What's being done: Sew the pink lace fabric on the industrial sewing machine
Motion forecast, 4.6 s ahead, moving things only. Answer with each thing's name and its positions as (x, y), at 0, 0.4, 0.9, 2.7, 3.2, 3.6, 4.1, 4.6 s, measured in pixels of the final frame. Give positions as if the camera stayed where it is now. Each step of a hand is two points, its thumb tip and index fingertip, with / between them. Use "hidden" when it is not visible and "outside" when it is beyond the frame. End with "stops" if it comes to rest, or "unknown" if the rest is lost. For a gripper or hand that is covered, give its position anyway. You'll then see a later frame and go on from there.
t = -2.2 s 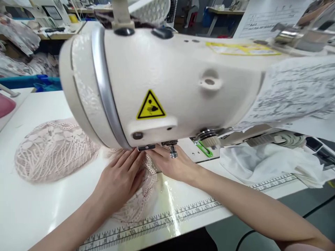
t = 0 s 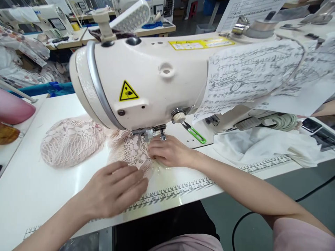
pink lace fabric piece: (132, 153) (131, 159) (135, 149) (137, 151) (140, 152) (141, 150) (136, 151) (135, 148)
left hand: (139, 184)/(145, 181) (123, 192)/(130, 186) (136, 164)/(142, 161) (137, 161)/(140, 153) (140, 159)/(142, 150) (139, 157)/(143, 147) (135, 159)/(141, 149) (130, 153)/(137, 145)
right hand: (155, 151)/(153, 158) (155, 164)/(155, 164) (155, 157)/(155, 159) unknown

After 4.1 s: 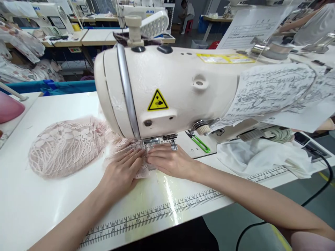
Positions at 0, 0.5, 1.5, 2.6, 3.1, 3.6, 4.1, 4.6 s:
left hand: (141, 168)/(147, 157) (135, 161)/(143, 153) (142, 162)/(144, 147) (145, 161)/(149, 156) (139, 159)/(143, 156) (141, 160)/(146, 152) (133, 161)/(145, 149) (139, 161)/(144, 147)

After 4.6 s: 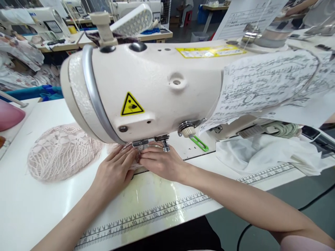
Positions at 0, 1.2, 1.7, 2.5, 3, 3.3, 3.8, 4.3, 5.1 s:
left hand: (133, 163)/(138, 149) (141, 163)/(143, 149) (136, 164)/(143, 152) (131, 163)/(139, 151) (130, 162)/(138, 150) (133, 163)/(139, 148) (135, 163)/(137, 149) (137, 162)/(137, 148) (138, 161)/(141, 148)
right hand: (147, 156)/(143, 162) (150, 148)/(149, 152) (150, 148)/(148, 152) (142, 158)/(141, 161) (144, 156)/(142, 161) (147, 154)/(143, 159) (152, 151)/(145, 153) (150, 148)/(145, 150) (148, 144)/(147, 149)

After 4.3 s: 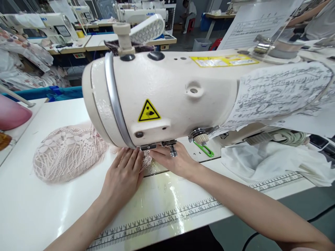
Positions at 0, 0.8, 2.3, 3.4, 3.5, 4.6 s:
right hand: (156, 151)/(150, 153) (154, 148)/(152, 152) (161, 158)/(152, 157) (157, 162)/(149, 159) (157, 162)/(148, 159) (154, 159)/(147, 153)

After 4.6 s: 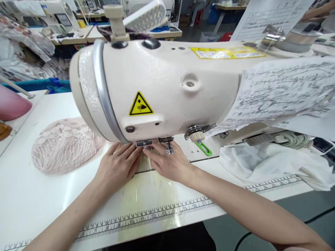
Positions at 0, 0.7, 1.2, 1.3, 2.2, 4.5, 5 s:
pink lace fabric piece: (142, 150) (142, 149) (143, 150) (143, 150) (140, 148) (126, 142) (126, 142)
pink lace fabric piece: (66, 146) (66, 146) (66, 146) (66, 146) (66, 146) (64, 149) (148, 197)
left hand: (139, 157)/(142, 147) (139, 158)/(143, 147) (139, 158)/(142, 147) (139, 158)/(143, 147) (139, 157)/(141, 144) (46, 141)/(55, 141) (150, 194)/(154, 185)
right hand: (151, 156)/(144, 149) (151, 153)/(146, 147) (152, 155)/(145, 149) (152, 155)/(146, 149) (151, 153)/(144, 147) (153, 148)/(153, 148) (158, 143)/(155, 145)

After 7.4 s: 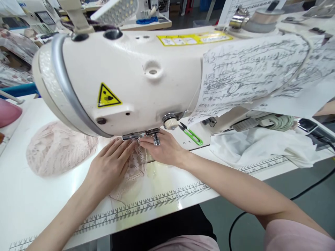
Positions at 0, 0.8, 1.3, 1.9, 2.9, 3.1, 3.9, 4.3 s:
pink lace fabric piece: (131, 169) (126, 154) (128, 156) (129, 158) (129, 156) (130, 156) (132, 154) (134, 153)
left hand: (128, 158)/(136, 142) (118, 170)/(123, 158) (120, 153)/(130, 154) (126, 158)/(137, 143) (120, 157)/(134, 142) (121, 157)/(135, 141) (129, 157)/(134, 141) (129, 156)/(135, 142)
right hand: (147, 142)/(141, 143) (143, 152)/(139, 155) unknown

